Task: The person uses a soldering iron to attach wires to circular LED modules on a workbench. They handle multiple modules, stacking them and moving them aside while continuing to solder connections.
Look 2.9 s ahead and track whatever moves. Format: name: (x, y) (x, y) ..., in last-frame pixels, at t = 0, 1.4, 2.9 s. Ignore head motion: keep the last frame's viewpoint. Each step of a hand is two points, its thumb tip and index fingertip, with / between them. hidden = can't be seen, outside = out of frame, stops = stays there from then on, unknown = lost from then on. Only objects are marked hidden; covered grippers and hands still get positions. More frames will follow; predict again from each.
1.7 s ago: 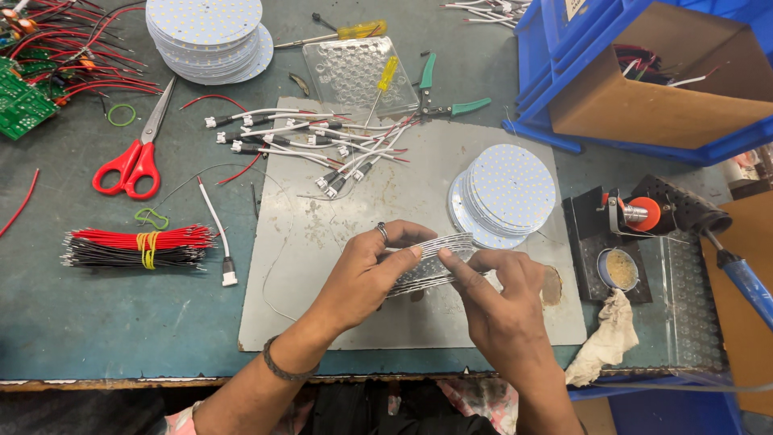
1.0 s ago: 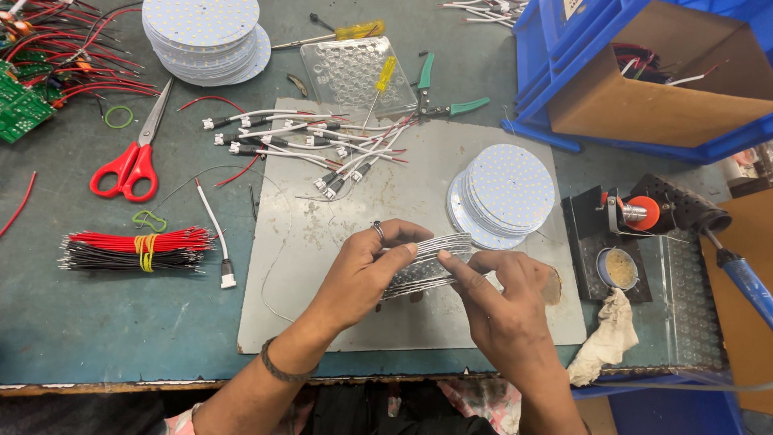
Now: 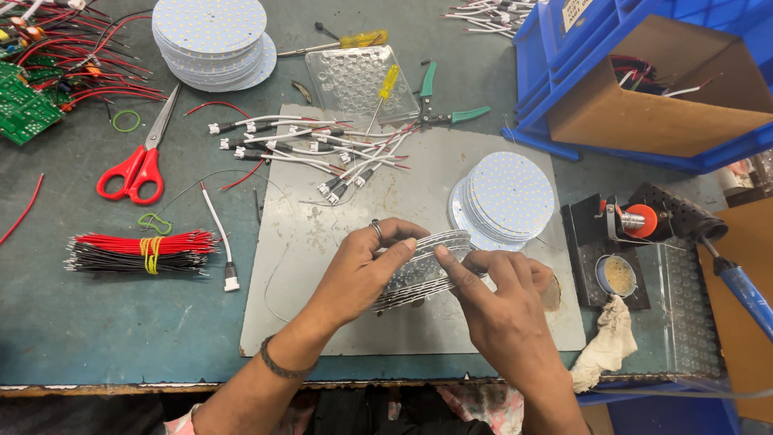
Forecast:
thick stack of round LED boards: (418, 290) (424, 295) outside
left hand: (411, 245)/(428, 242) (401, 222)/(410, 217) (366, 222)/(386, 216)
right hand: (455, 289)/(438, 252) (458, 304)/(453, 257) outside

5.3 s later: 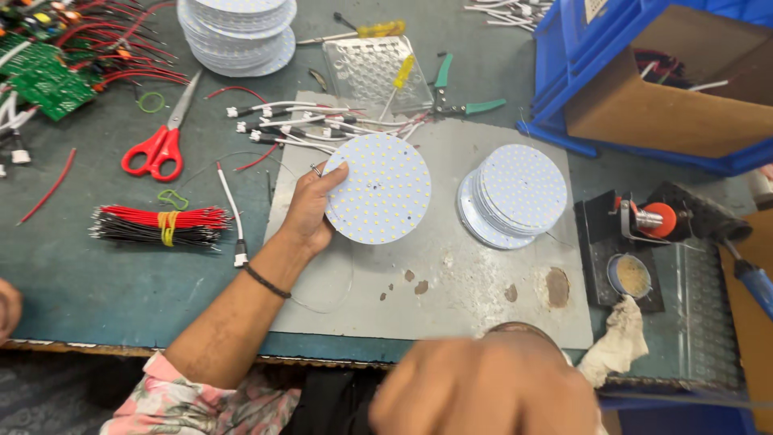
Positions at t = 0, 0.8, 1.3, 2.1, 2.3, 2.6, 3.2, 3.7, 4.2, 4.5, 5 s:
thin stack of large round LED boards: (376, 188) (395, 204) (436, 264) (202, 198) (227, 210) (226, 202) stops
stack of small round LED boards: (516, 195) (516, 195) (516, 195) (506, 191) (499, 201) (499, 202) (479, 238) (498, 245) (402, 249) (419, 261) (404, 281)
left hand: (346, 167)/(357, 159) (361, 198)/(370, 173) (409, 246)/(417, 227) (187, 159)/(177, 142) (276, 178)/(267, 145) (518, 167)/(485, 153) (482, 227)/(450, 183) (510, 240)/(501, 220) (399, 248)/(394, 219) (417, 264)/(407, 237) (373, 272)/(376, 259)
right hand: outside (509, 248)/(596, 127) (472, 268)/(476, 250) (550, 167)/(560, 158) (538, 162)/(555, 163) (525, 186)/(551, 173) (457, 284)/(498, 232) (464, 303)/(526, 261) (515, 262)/(540, 228) (461, 277)/(487, 242) (552, 254)/(551, 243)

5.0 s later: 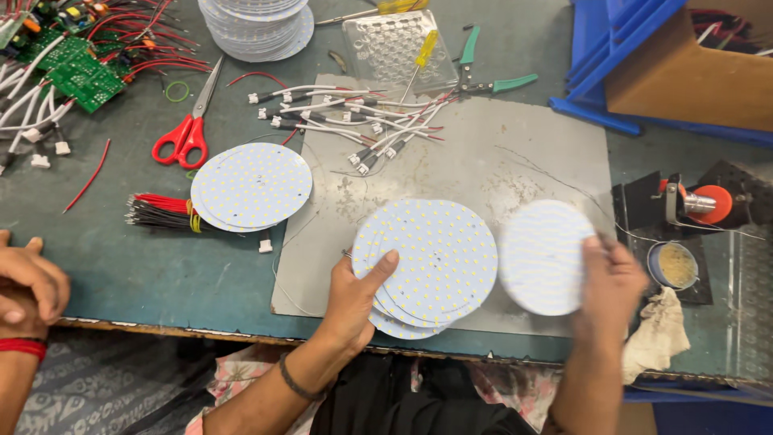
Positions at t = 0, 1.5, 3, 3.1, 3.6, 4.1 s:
stack of small round LED boards: (425, 266) (408, 264) (432, 275) (432, 276) (422, 281) (411, 271)
loose pile of small round LED boards: (548, 257) (549, 243) (558, 268) (551, 265) (556, 259) (558, 272)
left hand: (392, 256)/(396, 243) (405, 258)/(401, 241) (420, 270)/(418, 252) (421, 271)/(418, 251) (412, 266)/(414, 251) (402, 262)/(402, 245)
right hand: (580, 239)/(580, 227) (531, 261)/(536, 240) (614, 245)/(618, 232) (597, 248)/(612, 237) (495, 259)/(500, 252) (620, 256)/(617, 248)

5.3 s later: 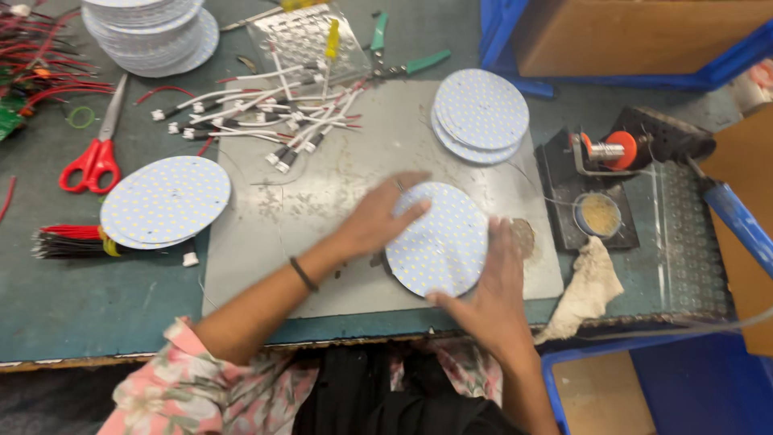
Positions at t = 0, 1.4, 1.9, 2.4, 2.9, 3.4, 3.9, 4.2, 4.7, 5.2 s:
stack of small round LED boards: (437, 240) (394, 235) stops
blue soldering iron: (721, 201) (721, 201) (721, 201) (721, 201) (721, 201) (744, 174) (633, 263) (466, 213) (456, 201) (461, 192)
thin solder wire: hidden (170, 291) (207, 280) (254, 265) (353, 222) (240, 259) (225, 260) stops
left hand: (429, 201)/(427, 174) (267, 230)/(267, 229) (259, 219)/(241, 193) (394, 277)/(398, 251) (379, 237)/(379, 225) (328, 248)/(321, 242) (318, 251)/(308, 249) stops
right hand: (426, 288)/(494, 216) (297, 179)/(292, 170) (482, 159)/(491, 149) (521, 239)/(532, 239) (530, 260)/(537, 257) (743, 169)/(761, 164) (670, 282)/(663, 288) (484, 207)/(494, 214) (469, 195)/(476, 202) (472, 182)/(479, 195)

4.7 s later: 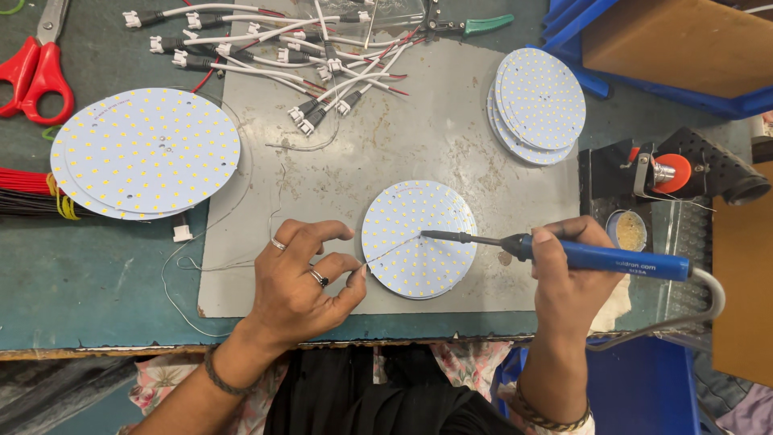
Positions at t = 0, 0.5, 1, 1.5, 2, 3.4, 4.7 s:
round white LED board: (419, 238) (419, 238) (419, 238) (419, 238) (419, 238) (386, 273) (340, 289)
blue soldering iron: (550, 250) (554, 238) (549, 255) (546, 266) (544, 267) (618, 296) (540, 252)
thin solder wire: (236, 266) (238, 266) (238, 265) (240, 265) (242, 264) (192, 323) (232, 279)
left hand: (359, 267)/(350, 268) (361, 268)/(351, 270) (363, 267)/(355, 268) (363, 272)/(355, 272) (364, 271)/(359, 270) (338, 281)/(338, 273) (364, 255)/(355, 253)
right hand: (542, 231)/(544, 239) (546, 216)/(547, 231) (549, 235)/(551, 244) (541, 247)/(546, 254) (538, 248)/(543, 258) (630, 280)/(627, 290) (531, 234)/(537, 242)

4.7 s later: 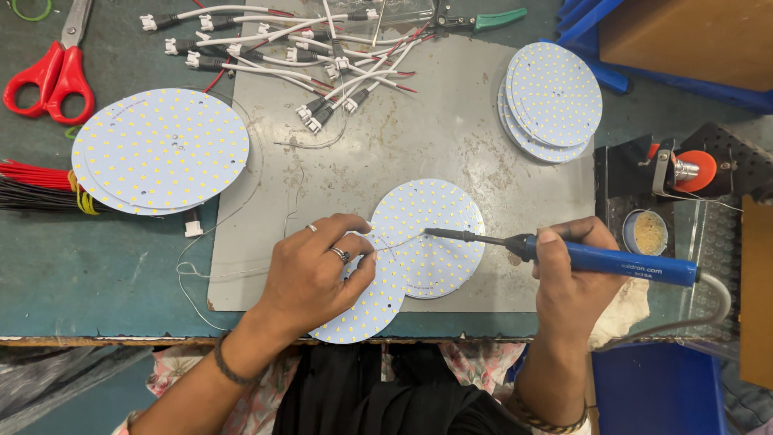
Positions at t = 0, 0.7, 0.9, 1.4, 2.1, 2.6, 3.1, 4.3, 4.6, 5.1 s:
round white LED board: (350, 286) (346, 278) (346, 280) (347, 276) (264, 249) (267, 239) (267, 239) hidden hidden hidden
round white LED board: (428, 237) (428, 237) (428, 237) (428, 237) (414, 243) (303, 279) (283, 239) stops
blue soldering iron: (554, 251) (547, 262) (543, 261) (578, 267) (427, 298) (360, 342) (474, 286) (552, 283) (549, 281) (562, 292)
thin solder wire: (242, 277) (241, 280) (240, 279) (236, 271) (236, 290) hidden hidden (273, 248) (273, 247) (293, 243)
left hand: (371, 253)/(362, 251) (370, 260)/(361, 258) (370, 260)/(362, 258) (357, 282)/(352, 277) (291, 347)/(282, 301) (247, 307)/(267, 278) (293, 329)/(297, 294) (382, 283)/(373, 279) (385, 279)/(377, 276) (397, 282)/(389, 279)
right hand: (546, 232)/(552, 241) (540, 242)/(547, 251) (535, 242)/(540, 252) (581, 249)/(584, 259) (394, 307)/(408, 280) (355, 346)/(355, 337) (457, 282)/(462, 271) (540, 270)/(542, 266) (537, 269)/(539, 266) (550, 279)/(551, 275)

